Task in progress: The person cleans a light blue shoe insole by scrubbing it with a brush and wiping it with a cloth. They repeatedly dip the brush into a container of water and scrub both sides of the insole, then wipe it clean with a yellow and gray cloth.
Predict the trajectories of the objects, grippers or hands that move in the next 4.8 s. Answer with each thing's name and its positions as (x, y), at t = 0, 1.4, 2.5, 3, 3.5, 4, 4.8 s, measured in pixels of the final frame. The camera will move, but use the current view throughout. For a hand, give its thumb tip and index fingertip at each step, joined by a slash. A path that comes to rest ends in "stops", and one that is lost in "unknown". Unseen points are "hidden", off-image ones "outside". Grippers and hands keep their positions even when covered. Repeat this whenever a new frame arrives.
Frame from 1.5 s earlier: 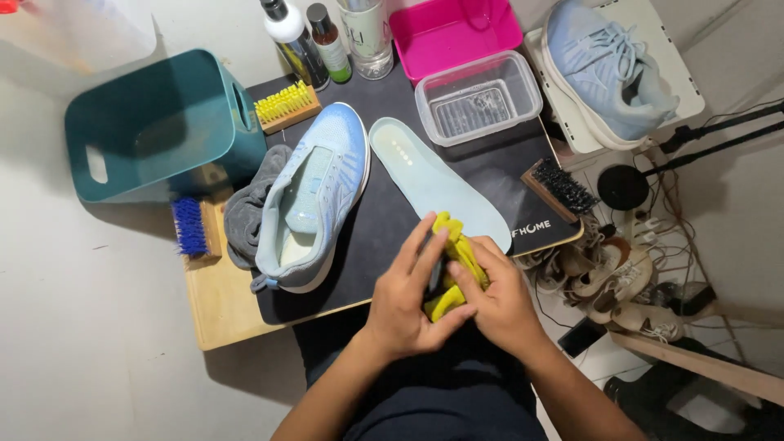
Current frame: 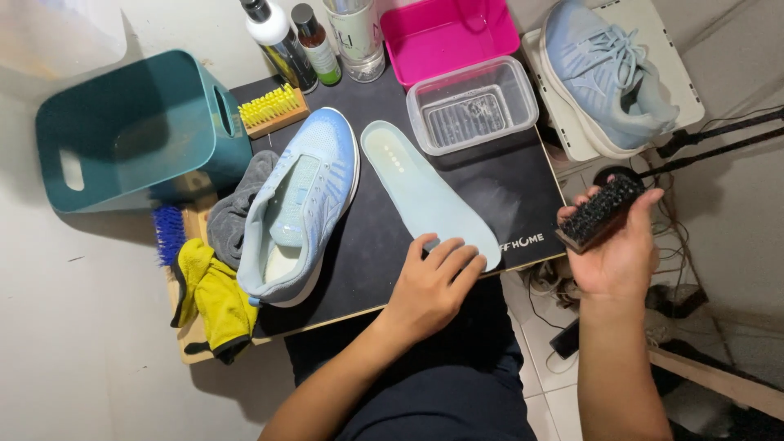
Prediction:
light blue insole: (429, 196) (382, 219) (388, 255) (382, 258) (386, 260) (390, 259) (393, 261)
black-bristled wooden brush: (600, 212) (454, 98) (392, 225) (386, 237) (384, 246) (440, 179) (431, 185)
left hand: (465, 263)/(478, 259) (390, 297)/(368, 247) (403, 331)/(370, 281) (358, 336)/(371, 318) (356, 336)/(369, 320) (360, 333)/(372, 321) (366, 329)/(375, 319)
right hand: (660, 193)/(611, 182) (466, 114)/(442, 83) (377, 279)/(366, 253) (371, 295)/(369, 274) (375, 295)/(372, 274) (402, 239)/(403, 226) (392, 231)/(396, 226)

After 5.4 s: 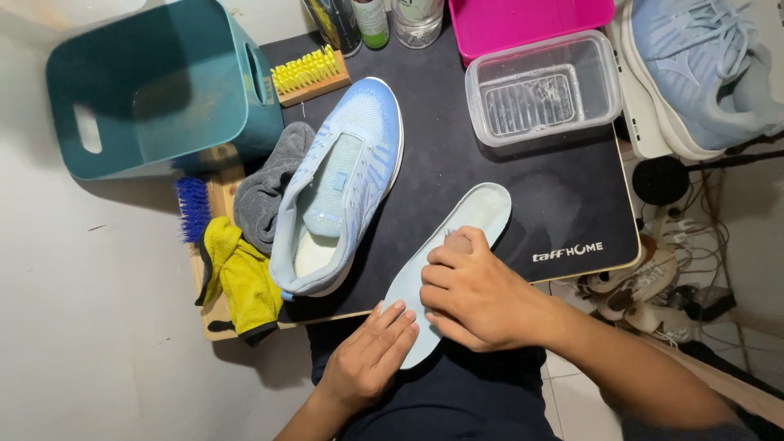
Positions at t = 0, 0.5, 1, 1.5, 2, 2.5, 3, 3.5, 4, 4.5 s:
light blue insole: (441, 269) (451, 271) (459, 261) (456, 255) (458, 257) (459, 252) (448, 264) (458, 254) (452, 259) (458, 256)
black-bristled wooden brush: (457, 249) (485, 255) (535, 195) (485, 239) (465, 264) (537, 180) (505, 196) (452, 234) (471, 222) (545, 171)
left hand: (407, 341)/(416, 330) (413, 350)/(430, 305) (404, 326)/(431, 301) (403, 328)/(431, 301) (405, 327)/(428, 300) (403, 327)/(432, 301) (403, 325)/(430, 298) (406, 329)/(425, 303) stops
right hand: (429, 303)/(447, 295) (452, 319)/(469, 313) (472, 246)/(486, 243) (447, 286)/(465, 285) (441, 314)/(457, 308) (467, 224)/(482, 229) (440, 235)/(456, 238) (415, 277)/(434, 274) (427, 267)/(445, 265) (470, 221)/(488, 220)

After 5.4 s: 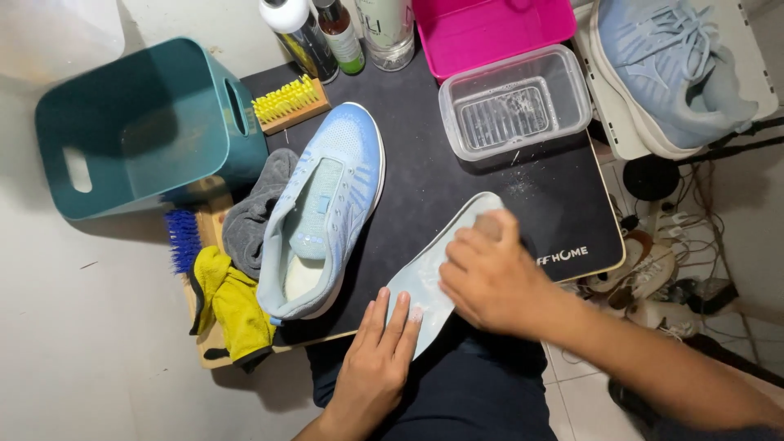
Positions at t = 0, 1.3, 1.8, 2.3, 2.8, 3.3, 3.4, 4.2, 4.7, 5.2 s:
black-bristled wooden brush: (486, 230) (464, 258) (519, 192) (535, 193) (473, 246) (447, 286) (522, 222) (510, 229) (540, 186) (520, 201)
left hand: (404, 340)/(417, 316) (402, 339)/(417, 312) (405, 333)/(420, 309) (399, 314)/(407, 310) (388, 326)/(403, 314) (384, 331)/(403, 315) (388, 324)/(403, 314) (387, 328)/(406, 313) (391, 321)/(406, 311) (392, 323)/(406, 313)
right hand: (441, 280)/(460, 278) (438, 302)/(458, 299) (468, 246)/(479, 244) (471, 231)/(485, 239) (437, 283)/(453, 285) (425, 317)/(443, 317) (463, 267)/(475, 269) (459, 272)/(477, 278) (457, 221)/(474, 224) (447, 235)/(469, 238)

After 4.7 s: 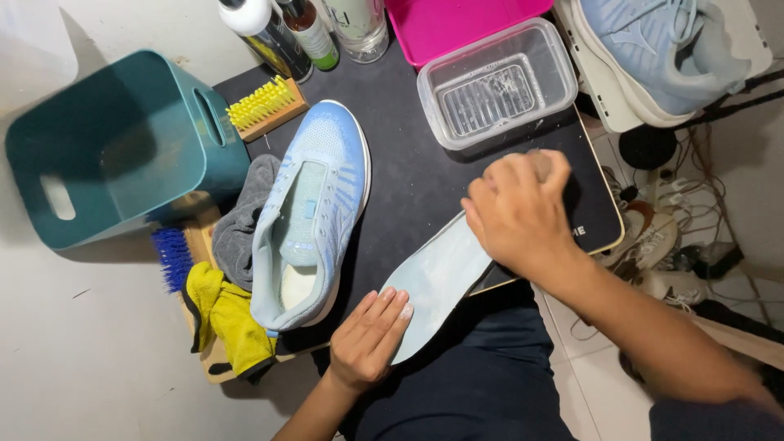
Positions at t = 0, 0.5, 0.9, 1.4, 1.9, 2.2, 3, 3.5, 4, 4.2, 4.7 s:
black-bristled wooden brush: (537, 169) (518, 187) (514, 185) (462, 247) (460, 276) (508, 211) (492, 201) (440, 275) (482, 250) (546, 189) (490, 239)
right hand: (455, 212)/(472, 214) (445, 228)/(468, 229) (441, 227)/(462, 226) (422, 282)/(446, 286) (427, 311)/(449, 313) (452, 241)/(469, 252) (433, 241)/(450, 241) (415, 308)/(430, 304) (448, 295)/(462, 292) (480, 232)/(492, 240) (450, 269)/(464, 274)

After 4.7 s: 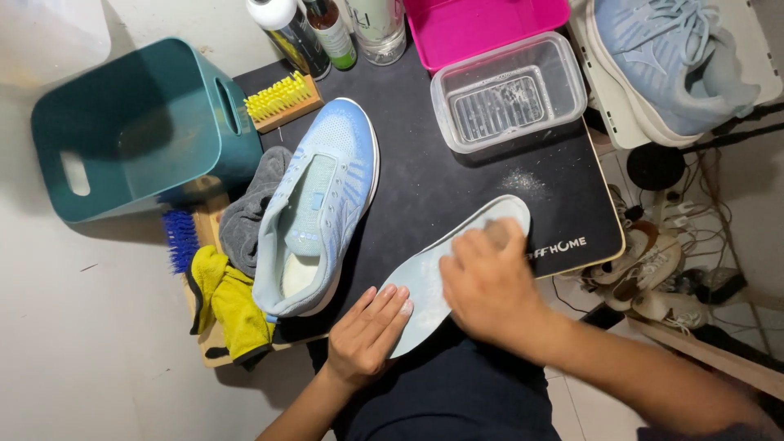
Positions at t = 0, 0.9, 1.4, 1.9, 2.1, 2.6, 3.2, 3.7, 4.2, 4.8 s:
black-bristled wooden brush: (495, 236) (593, 255) (546, 270) (514, 206) (432, 262) (453, 253) (551, 209) (383, 123) (374, 99) (395, 120)
yellow and gray cloth: (229, 305) (229, 305) (229, 305) (229, 305) (229, 305) (229, 305) (229, 305) (229, 305) (230, 295) (333, 398)
left hand: (394, 320)/(410, 304) (390, 335)/(395, 313) (399, 354)/(380, 317) (383, 334)/(375, 302) (377, 329)/(375, 299) (362, 351)/(375, 297) (357, 339)/(369, 316) (369, 396)/(357, 377) (203, 354)/(151, 346) outside/(293, 431)
right hand: (454, 263)/(466, 269) (636, 270)/(631, 259) (572, 280)/(537, 271) (428, 244)/(443, 239) (376, 294)/(392, 284) (394, 290)/(412, 282) (622, 210)/(578, 202) (362, 172)/(374, 141) (371, 154)/(367, 117) outside/(292, 409)

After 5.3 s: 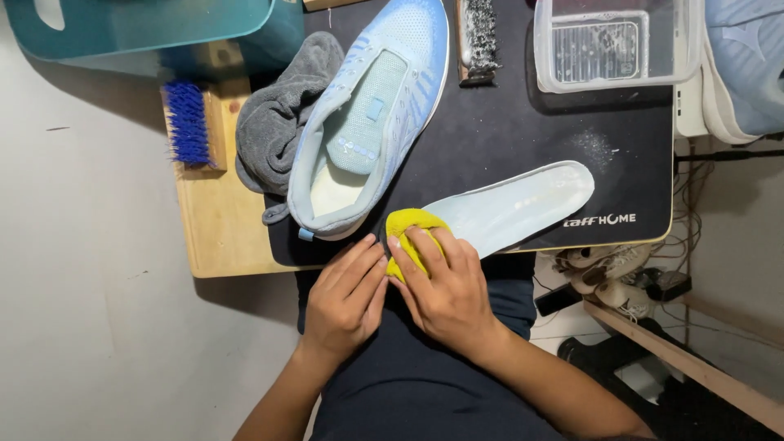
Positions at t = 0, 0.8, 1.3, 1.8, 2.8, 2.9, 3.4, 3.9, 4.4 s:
light blue insole: (492, 218) (478, 225) (479, 227) (480, 230) (479, 218) (479, 221) (483, 216) stops
yellow and gray cloth: (414, 238) (499, 202) (545, 188) (543, 220) (545, 202) (550, 208) (556, 245) (559, 204) (502, 235)
left hand: (388, 270)/(388, 260) (389, 263)/(389, 255) (391, 265)/(390, 256) (432, 283)/(390, 254) (448, 263)/(437, 222) (447, 261)/(436, 221) (443, 257)/(427, 216) stops
right hand: (390, 276)/(392, 240) (474, 206)/(490, 189) (522, 184)/(540, 171) (529, 208)/(549, 198) (548, 189)/(567, 171) (556, 184)/(577, 167) (575, 210)/(586, 206) (578, 164)/(581, 166) (512, 223)/(520, 224)

